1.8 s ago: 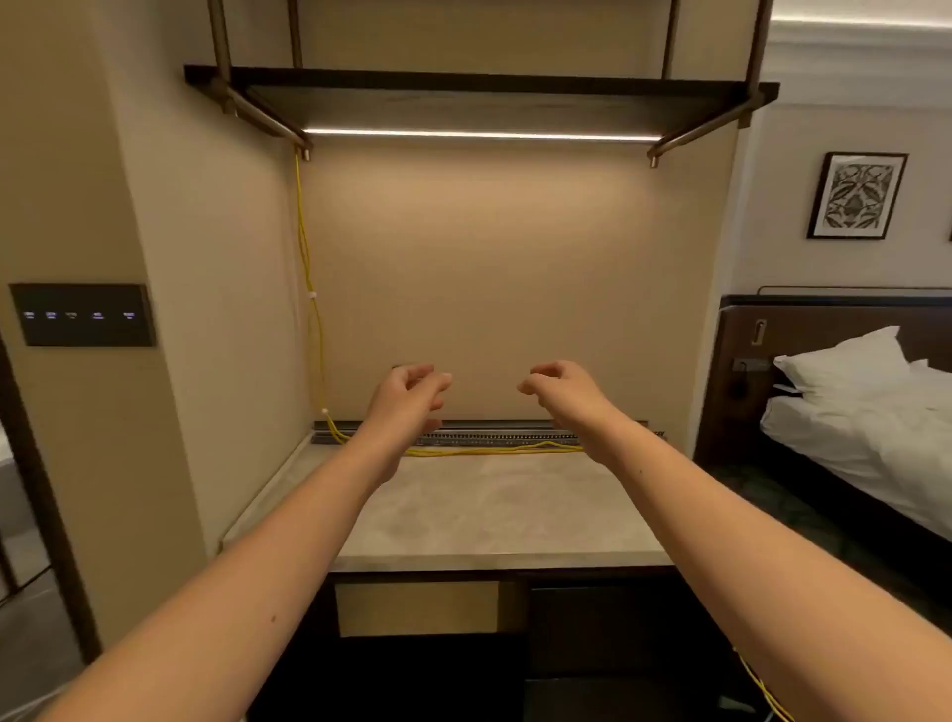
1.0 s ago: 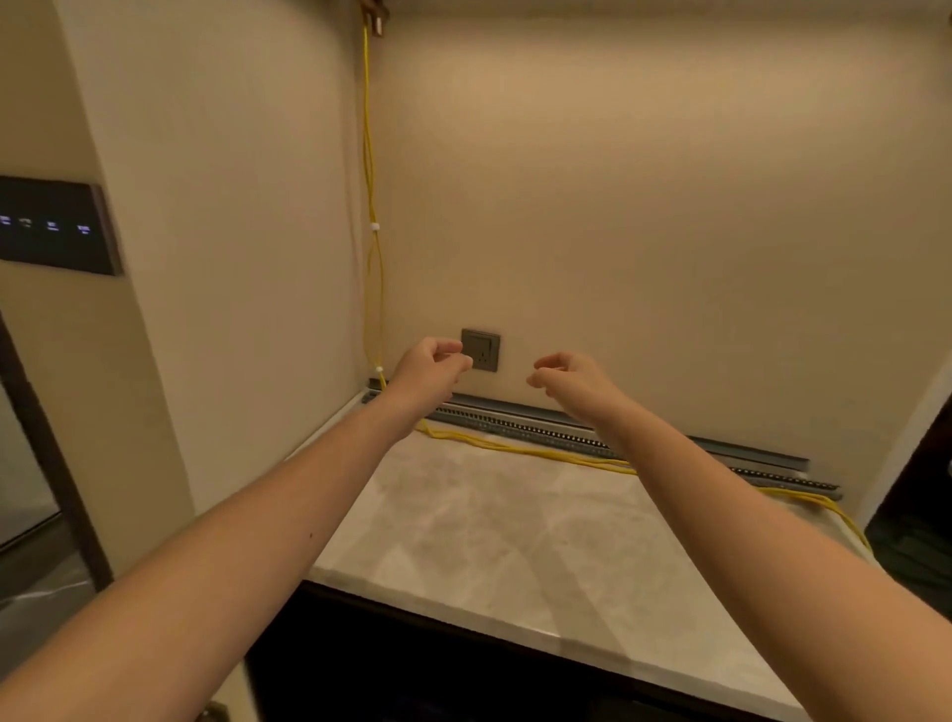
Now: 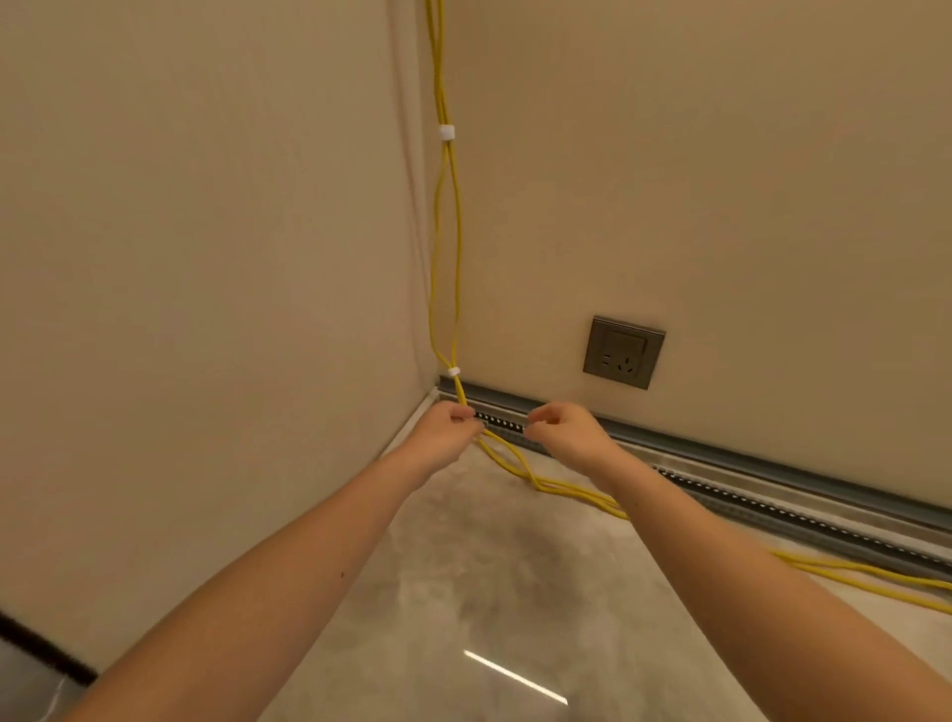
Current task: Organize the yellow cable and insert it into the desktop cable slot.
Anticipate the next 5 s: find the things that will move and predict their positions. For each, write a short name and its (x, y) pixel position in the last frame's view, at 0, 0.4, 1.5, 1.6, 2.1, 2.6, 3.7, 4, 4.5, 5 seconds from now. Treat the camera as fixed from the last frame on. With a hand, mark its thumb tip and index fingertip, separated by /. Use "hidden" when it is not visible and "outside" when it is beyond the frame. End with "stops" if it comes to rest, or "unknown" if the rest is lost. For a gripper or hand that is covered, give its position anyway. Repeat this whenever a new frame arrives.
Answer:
yellow cable: (558, 488) (484, 437) (509, 421) (514, 411) (499, 419) (501, 427) (500, 451) (498, 450) (503, 454) (454, 437)
gray slotted cable channel: (707, 496) (707, 496) (707, 496) (707, 496) (683, 498) (697, 496) (673, 492) (669, 484) (652, 466) (756, 499)
left hand: (481, 422)/(474, 416) (469, 409)/(446, 402) (459, 384)/(466, 385) (460, 380)/(468, 382) (451, 387)/(448, 394) (456, 397)/(448, 404) (426, 420)/(431, 417) (421, 427)/(432, 420) (460, 437)/(422, 401) (511, 456)/(514, 447)
right hand: (527, 429)/(529, 429) (482, 429)/(494, 440) (528, 426)/(515, 443) (532, 416)/(526, 435) (518, 419)/(518, 422) (526, 428)/(522, 431) (530, 455)/(530, 452) (519, 449)/(528, 450) (532, 456)/(523, 460) (532, 456)/(521, 460)

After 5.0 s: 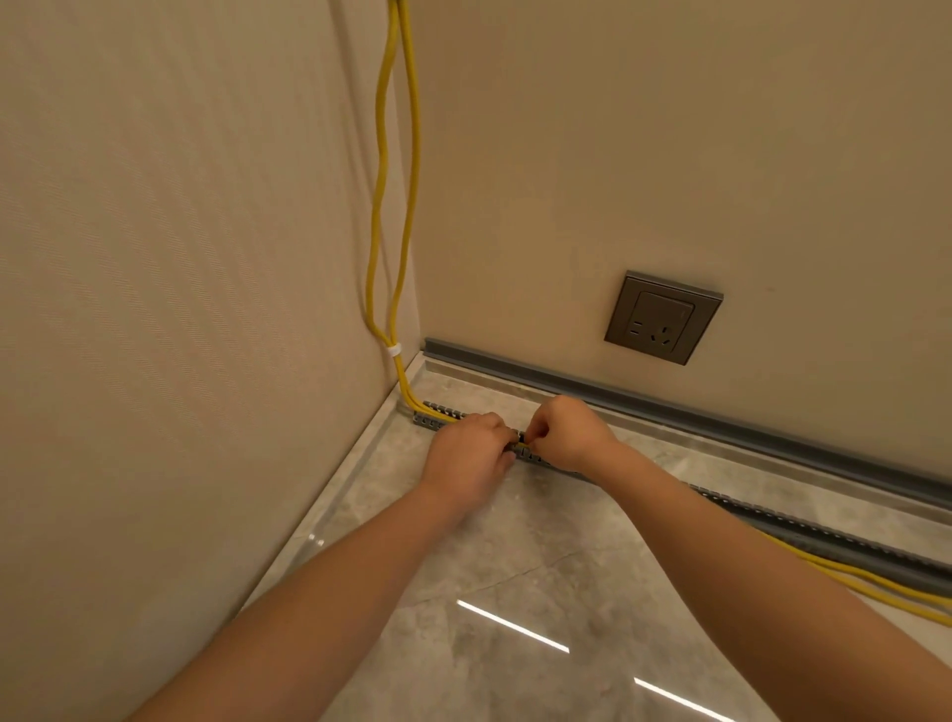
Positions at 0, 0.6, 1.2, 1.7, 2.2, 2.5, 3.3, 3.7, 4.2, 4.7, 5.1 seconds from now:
yellow cable: (443, 418) (547, 442) (695, 489) (712, 501) (591, 461) (598, 462) (635, 477) (651, 481) (699, 494) (708, 501) (644, 483)
left hand: (513, 443)/(516, 431) (494, 432)/(502, 432) (547, 457)/(550, 444) (543, 451)/(549, 442) (528, 445)/(535, 447) (529, 443)/(534, 442) (603, 479)/(612, 470) (606, 468)/(618, 467) (631, 481)/(635, 468) (638, 483)/(637, 467) (727, 519)/(727, 500)
right hand: (538, 442)/(524, 445) (570, 438)/(568, 445) (562, 444)/(564, 444) (563, 447)/(567, 454) (617, 455)/(647, 481) (623, 463)/(643, 472) (656, 480)/(642, 471) (651, 477)/(666, 475) (748, 494)/(755, 522) (743, 498)/(761, 501) (744, 499)/(760, 506)

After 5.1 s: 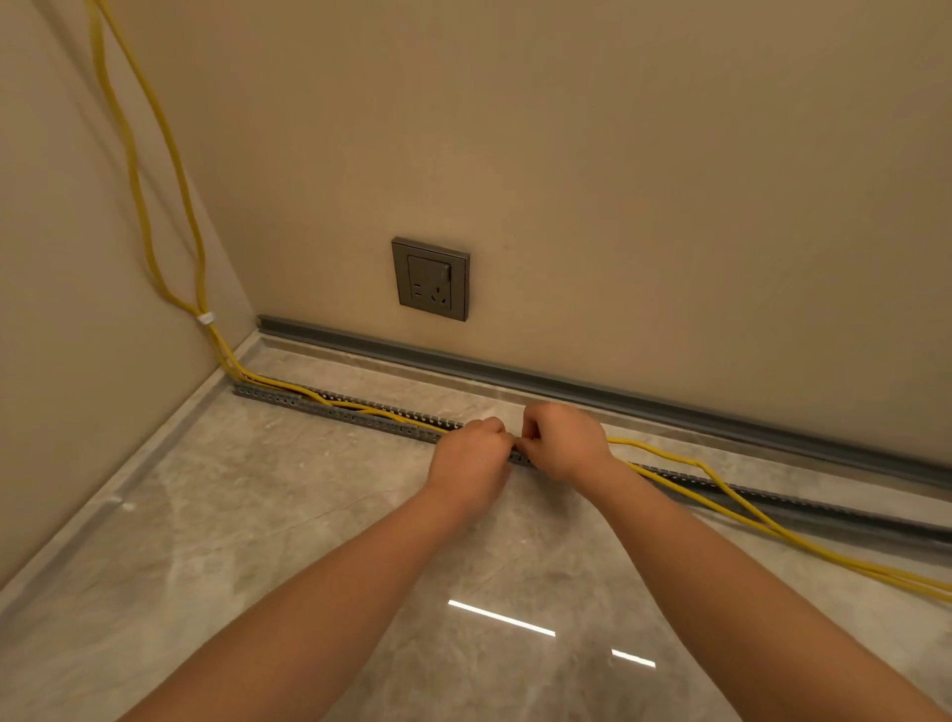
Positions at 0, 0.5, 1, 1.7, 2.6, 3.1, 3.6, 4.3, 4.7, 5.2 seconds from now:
yellow cable: (436, 429) (453, 435) (568, 454) (570, 455) (605, 472) (648, 478) (662, 478) (686, 486) (712, 493) (757, 503)
left hand: (502, 452)/(511, 438) (513, 441)/(515, 436) (511, 452)/(518, 441) (507, 453)/(514, 443) (581, 469)/(583, 466) (586, 460)/(591, 458) (592, 460)/(594, 457) (678, 494)/(673, 479) (669, 481)/(667, 478) (678, 484)/(678, 478)
right hand: (522, 435)/(530, 439) (538, 437)/(558, 431) (594, 441)/(607, 454) (599, 450)/(598, 453) (619, 456)/(605, 447) (686, 477)/(697, 499) (705, 478)/(705, 481) (704, 482)/(698, 484) (744, 478)/(740, 486) (800, 502)/(821, 518)

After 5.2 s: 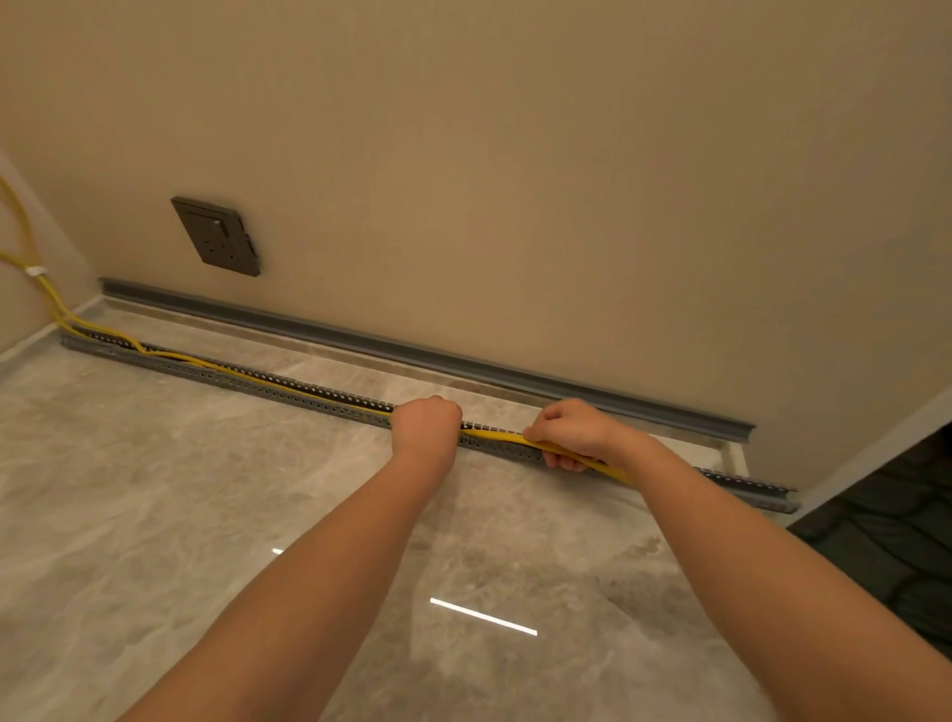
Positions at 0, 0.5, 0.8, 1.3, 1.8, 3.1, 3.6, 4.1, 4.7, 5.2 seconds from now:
yellow cable: (495, 436) (504, 438) (511, 444) (449, 428) (578, 453) (526, 450) (667, 474) (677, 471) (685, 468) (709, 478)
left hand: (429, 420)/(441, 418) (429, 426)/(441, 421) (472, 433)/(476, 427) (517, 450)/(529, 445) (519, 442)/(528, 438) (605, 461)/(615, 459) (626, 464)/(631, 461) (624, 466)/(626, 456) (672, 475)/(664, 471) (676, 472)/(676, 451)
right hand: (527, 434)/(538, 446) (552, 439)/(552, 443) (555, 441)/(550, 443) (558, 442)/(549, 447) (622, 447)/(639, 463) (656, 466)/(645, 463) (710, 469)/(711, 497) (722, 465)/(715, 485) (719, 459)/(693, 462) (734, 497)/(700, 459)

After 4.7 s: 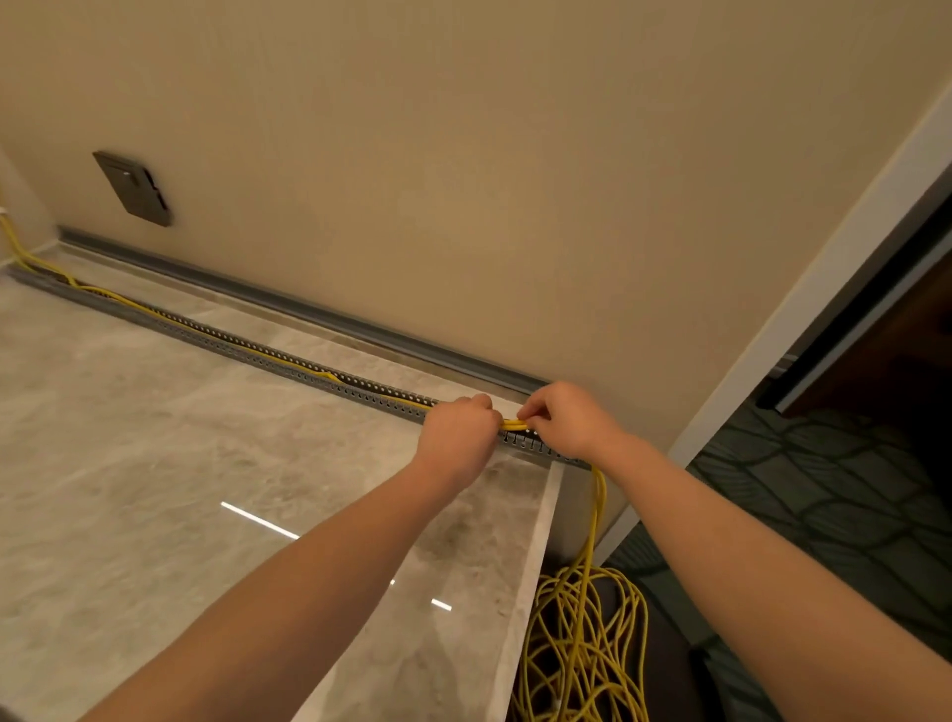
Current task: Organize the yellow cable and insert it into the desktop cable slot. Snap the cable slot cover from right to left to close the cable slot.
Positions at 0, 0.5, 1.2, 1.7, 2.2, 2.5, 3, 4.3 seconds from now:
yellow cable: (512, 426) (531, 436) (548, 442) (560, 435) (557, 440) (561, 443) (560, 445) (599, 576)
long gray cable channel cover: (283, 305) (283, 305) (283, 305) (283, 305) (283, 305) (283, 305) (283, 305) (297, 326)
left hand: (486, 427)/(487, 425) (491, 424)/(504, 409) (503, 445)/(504, 431) (501, 454)/(505, 430) (502, 461)/(504, 433) (508, 456)/(504, 437) (524, 422)/(520, 419) (532, 403)/(533, 406)
right hand: (535, 417)/(518, 420) (539, 451)/(520, 417) (564, 471)/(555, 512) (598, 444)/(596, 437) (605, 444)/(595, 443) (603, 458)/(598, 453) (598, 447)/(598, 456) (592, 435)/(581, 424)

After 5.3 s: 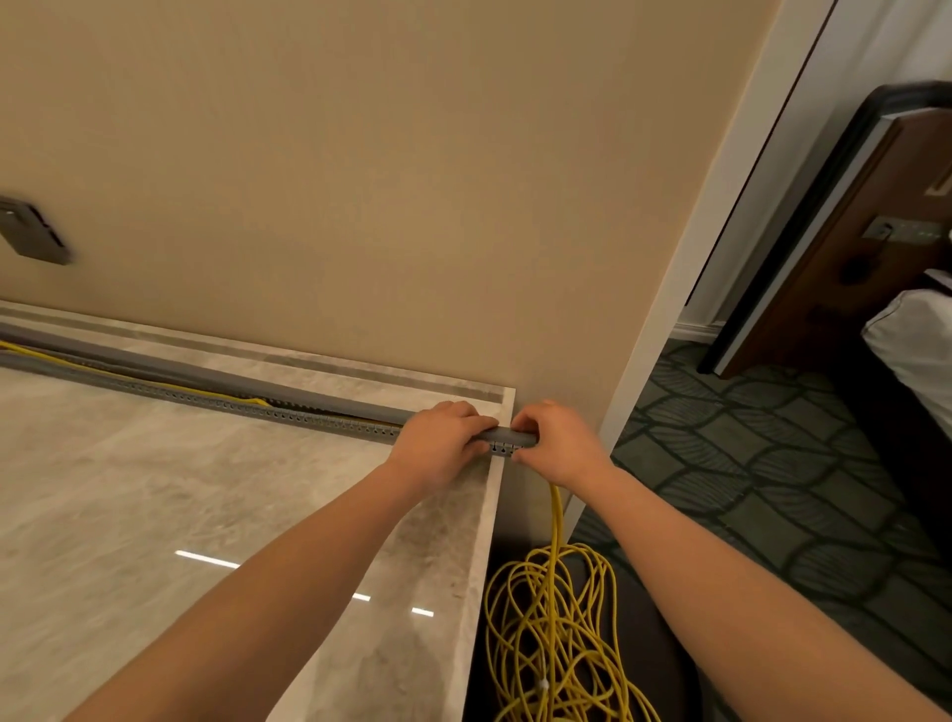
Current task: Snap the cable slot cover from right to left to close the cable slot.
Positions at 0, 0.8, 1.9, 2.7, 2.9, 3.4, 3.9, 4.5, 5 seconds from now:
long gray cable channel cover: (216, 381) (217, 386) (211, 382) (210, 379) (209, 379) (217, 383) (204, 383) (167, 379) (145, 385)
left hand: (491, 437)/(498, 411) (497, 441)/(507, 413) (480, 456)/(491, 428) (487, 448)/(481, 420) (485, 451)/(468, 434) (483, 450)/(465, 439) (488, 446)/(473, 425) (384, 439)/(372, 392) (182, 455)/(187, 401)
right hand: (513, 452)/(513, 431) (518, 450)/(506, 434) (501, 448)/(506, 437) (509, 406)/(515, 433) (508, 408)/(511, 440) (511, 412)/(514, 437) (509, 407)/(518, 427) (412, 433)/(406, 417) (233, 438)/(248, 408)

